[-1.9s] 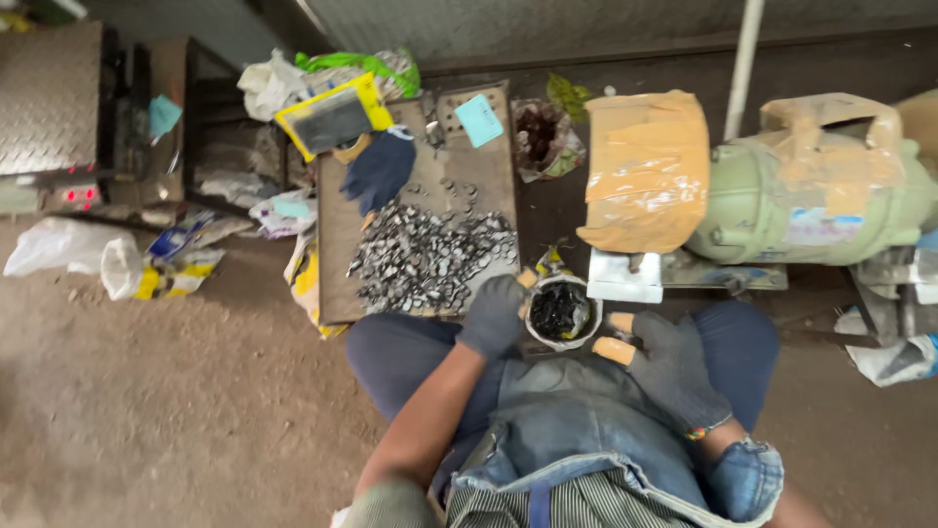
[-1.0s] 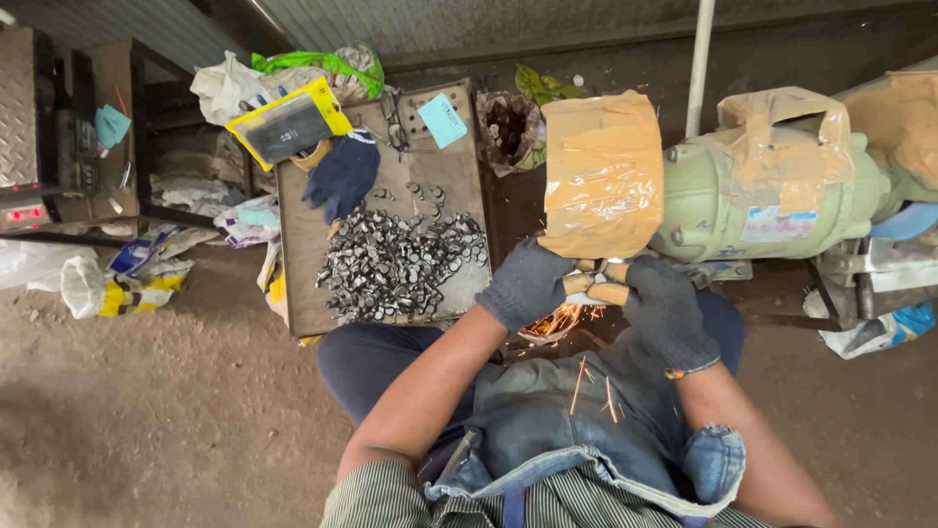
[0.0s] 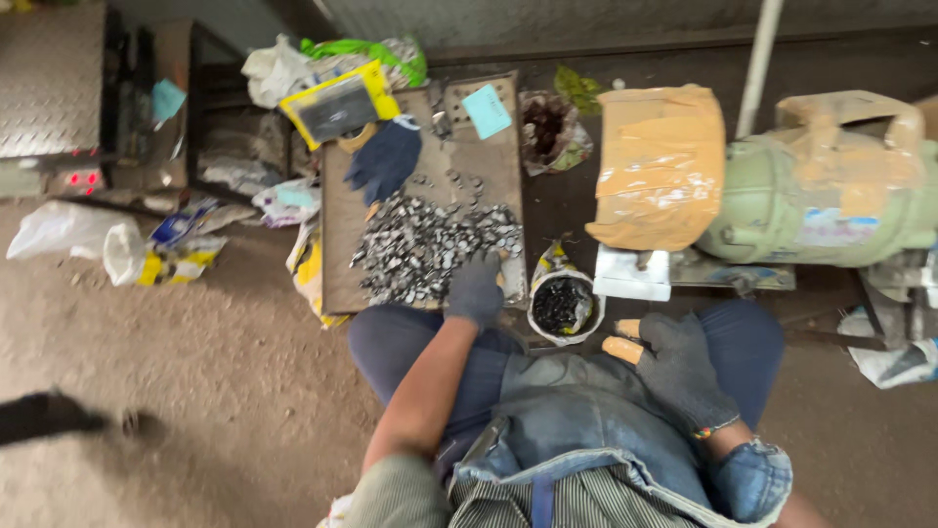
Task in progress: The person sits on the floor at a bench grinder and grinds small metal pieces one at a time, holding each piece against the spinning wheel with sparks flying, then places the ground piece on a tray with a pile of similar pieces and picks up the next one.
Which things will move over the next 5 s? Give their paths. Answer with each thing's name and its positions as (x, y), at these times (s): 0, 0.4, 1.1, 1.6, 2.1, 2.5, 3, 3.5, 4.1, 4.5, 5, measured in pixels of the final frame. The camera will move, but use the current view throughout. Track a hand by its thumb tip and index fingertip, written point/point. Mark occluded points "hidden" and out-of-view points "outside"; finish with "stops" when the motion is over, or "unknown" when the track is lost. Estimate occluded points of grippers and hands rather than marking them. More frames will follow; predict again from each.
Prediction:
small metal piece: hidden (642, 293) (647, 273) (620, 332) hidden hidden hidden hidden hidden hidden hidden
small metal piece: hidden hidden hidden hidden hidden (649, 336) (648, 275) (641, 274) hidden hidden hidden
small metal piece: hidden hidden hidden hidden hidden hidden hidden hidden hidden (611, 321) (648, 276)
left hand: (497, 278)/(506, 249) (620, 298)/(630, 278) (631, 277)/(628, 261) (594, 342)/(614, 328) (506, 277)/(514, 246) (617, 362)/(636, 334) (632, 279)/(626, 262) (624, 279)/(622, 261) (512, 297)/(508, 255) (605, 317)/(604, 297) (633, 276)/(632, 256)
right hand: (612, 348)/(622, 331) (650, 314)/(657, 299) (645, 289)/(654, 264) (626, 344)/(635, 327) (607, 352)/(621, 333) (614, 346)/(617, 308) (641, 291)/(656, 270) (643, 283)/(645, 257) (614, 354)/(625, 340) (610, 347)/(620, 313) (642, 292)/(656, 272)

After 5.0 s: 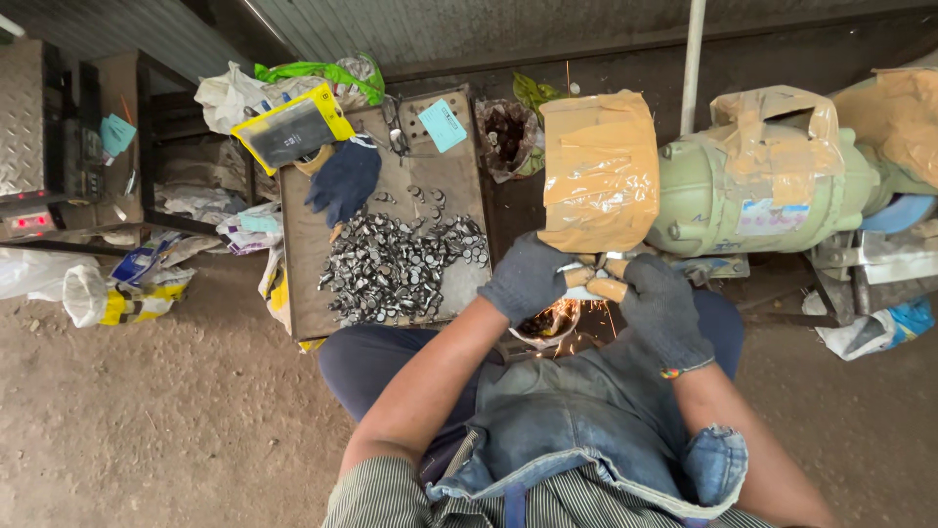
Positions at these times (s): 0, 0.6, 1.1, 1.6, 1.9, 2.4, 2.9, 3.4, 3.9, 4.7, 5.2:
small metal piece: (601, 273) (596, 317) hidden hidden hidden hidden hidden hidden hidden hidden hidden
small metal piece: hidden hidden hidden (576, 320) (607, 286) (597, 271) (585, 324) hidden hidden hidden hidden
small metal piece: hidden hidden hidden hidden hidden hidden hidden hidden (595, 295) (602, 276) (593, 269)
left hand: (587, 275)/(584, 255) (575, 333)/(578, 309) (460, 251)/(468, 224) (538, 345)/(551, 305) (578, 303)/(574, 266) (580, 280)/(576, 266) (576, 342)/(580, 322) (488, 292)/(480, 278) (583, 299)/(576, 281) (586, 275)/(575, 252) (574, 272)/(575, 265)
right hand: (596, 289)/(607, 268) (594, 335)/(606, 311) (587, 346)/(597, 328) (565, 343)/(576, 307) (607, 299)/(618, 277) (604, 284)/(609, 264) (592, 341)/(602, 319) (576, 347)/(586, 320) (597, 314)/(602, 297) (596, 289)/(612, 271) (591, 281)/(601, 258)

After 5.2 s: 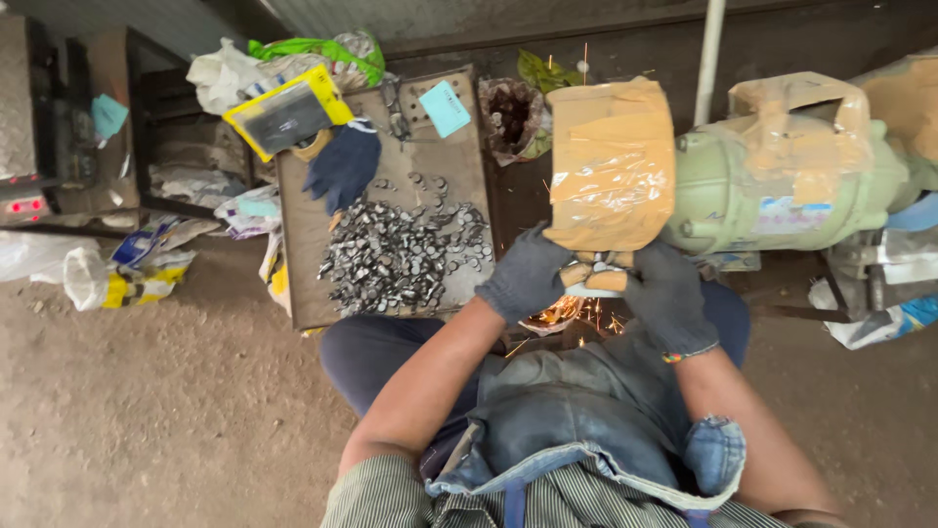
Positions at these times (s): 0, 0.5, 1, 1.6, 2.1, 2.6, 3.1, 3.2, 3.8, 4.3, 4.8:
small metal piece: hidden hidden (562, 319) (610, 268) (602, 268) hidden hidden hidden hidden hidden hidden
small metal piece: hidden hidden hidden hidden hidden hidden (588, 319) (607, 286) (600, 265) hidden hidden
left hand: (580, 268)/(580, 261) (491, 292)/(481, 253) (558, 318)/(556, 291) (595, 272)/(590, 252) (590, 284)/(587, 265) (478, 272)/(493, 250) (568, 299)/(568, 280) (580, 285)/(574, 256) (577, 268)/(581, 251) (512, 283)/(513, 250) (495, 295)/(497, 274)
right hand: (597, 278)/(608, 254) (582, 344)/(593, 326) (565, 364)/(575, 313) (605, 286)/(616, 264) (601, 288)/(618, 263) (587, 353)/(586, 341) (591, 343)/(593, 309) (600, 308)/(611, 281) (601, 277)/(610, 252) (582, 351)/(591, 330) (579, 347)/(591, 326)

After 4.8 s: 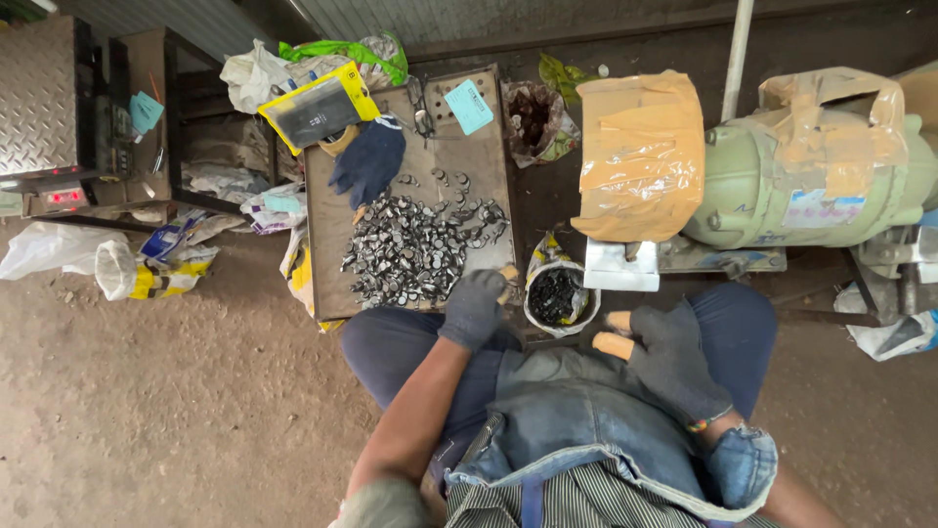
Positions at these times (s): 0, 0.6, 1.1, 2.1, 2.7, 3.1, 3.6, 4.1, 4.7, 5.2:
small metal piece: hidden hidden hidden hidden (630, 269) (626, 260) (602, 316) hidden hidden hidden
left hand: (515, 291)/(517, 271) (613, 265)/(609, 251) (601, 269)/(596, 254) (495, 269)/(491, 249) (611, 274)/(600, 247) (604, 265)/(609, 248) (573, 325)/(587, 303) (513, 261)/(511, 242) (616, 265)/(609, 244) (607, 269)/(606, 247)
right hand: (600, 343)/(612, 322) (624, 280)/(643, 262) (621, 270)/(626, 245) (599, 334)/(608, 314) (630, 287)/(647, 271) (625, 279)/(635, 255) (609, 332)/(615, 315) (602, 338)/(615, 318) (630, 278)/(643, 257) (625, 273)/(639, 252)

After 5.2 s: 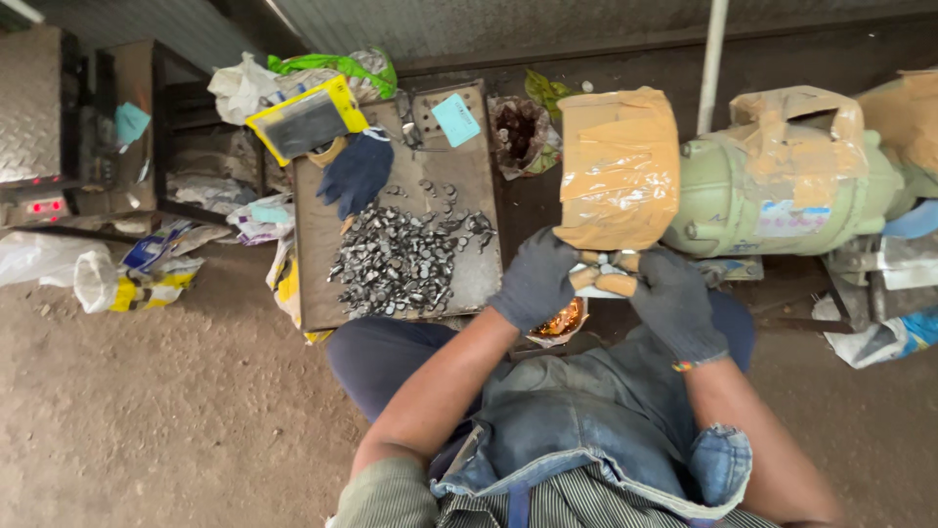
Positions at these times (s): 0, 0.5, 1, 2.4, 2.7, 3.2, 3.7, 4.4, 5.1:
left hand: (590, 279)/(589, 257) (506, 255)/(501, 227) (573, 342)/(593, 316) (481, 241)/(477, 213) (499, 277)/(495, 248) (596, 280)/(584, 250) (592, 277)/(594, 261) (485, 230)/(487, 202) (580, 298)/(577, 285)
right hand: (608, 283)/(621, 263) (590, 345)/(602, 332) (595, 336)/(588, 315) (596, 356)/(590, 344) (583, 352)/(593, 332) (611, 293)/(625, 279) (605, 284)/(616, 264) (590, 342)/(601, 326) (602, 328)/(615, 296)

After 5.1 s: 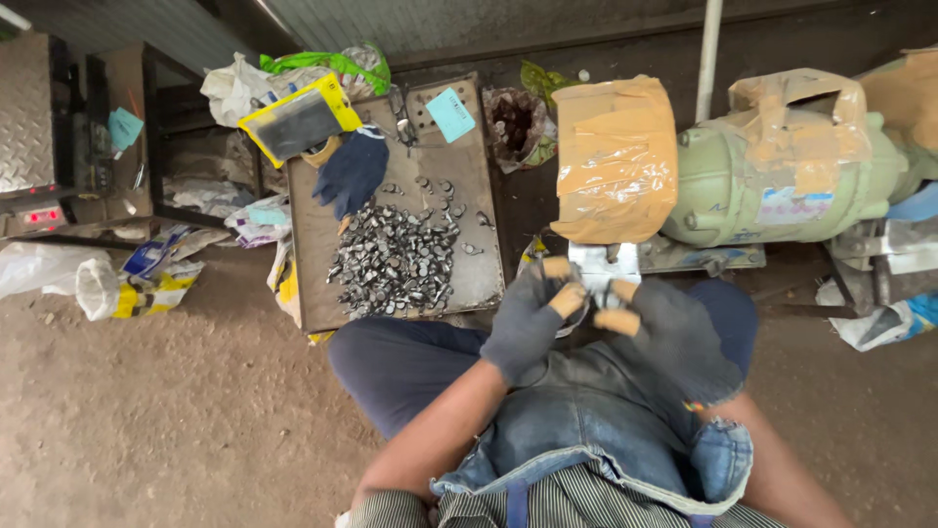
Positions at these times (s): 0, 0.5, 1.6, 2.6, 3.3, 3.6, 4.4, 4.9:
small metal piece: (601, 299) (613, 267) hidden hidden hidden hidden hidden hidden
small metal piece: (472, 249) (472, 249) hidden (610, 265) hidden hidden hidden hidden
small metal piece: (484, 219) (484, 219) (484, 219) (484, 219) (484, 219) (513, 229) (613, 265) (612, 281)
left hand: (579, 292)/(577, 280) (598, 271)/(599, 253) (486, 257)/(496, 235) (582, 268)/(588, 255) (532, 280)/(536, 258) (496, 227)/(497, 211) (596, 264)/(594, 246) (591, 298)/(583, 284)
right hand: (602, 322)/(615, 289) (609, 284)/(616, 254) (593, 340)/(596, 325) (608, 281)/(615, 255) (593, 341)/(604, 324) (601, 345)/(607, 331) (610, 279)/(621, 257) (607, 302)/(622, 279)

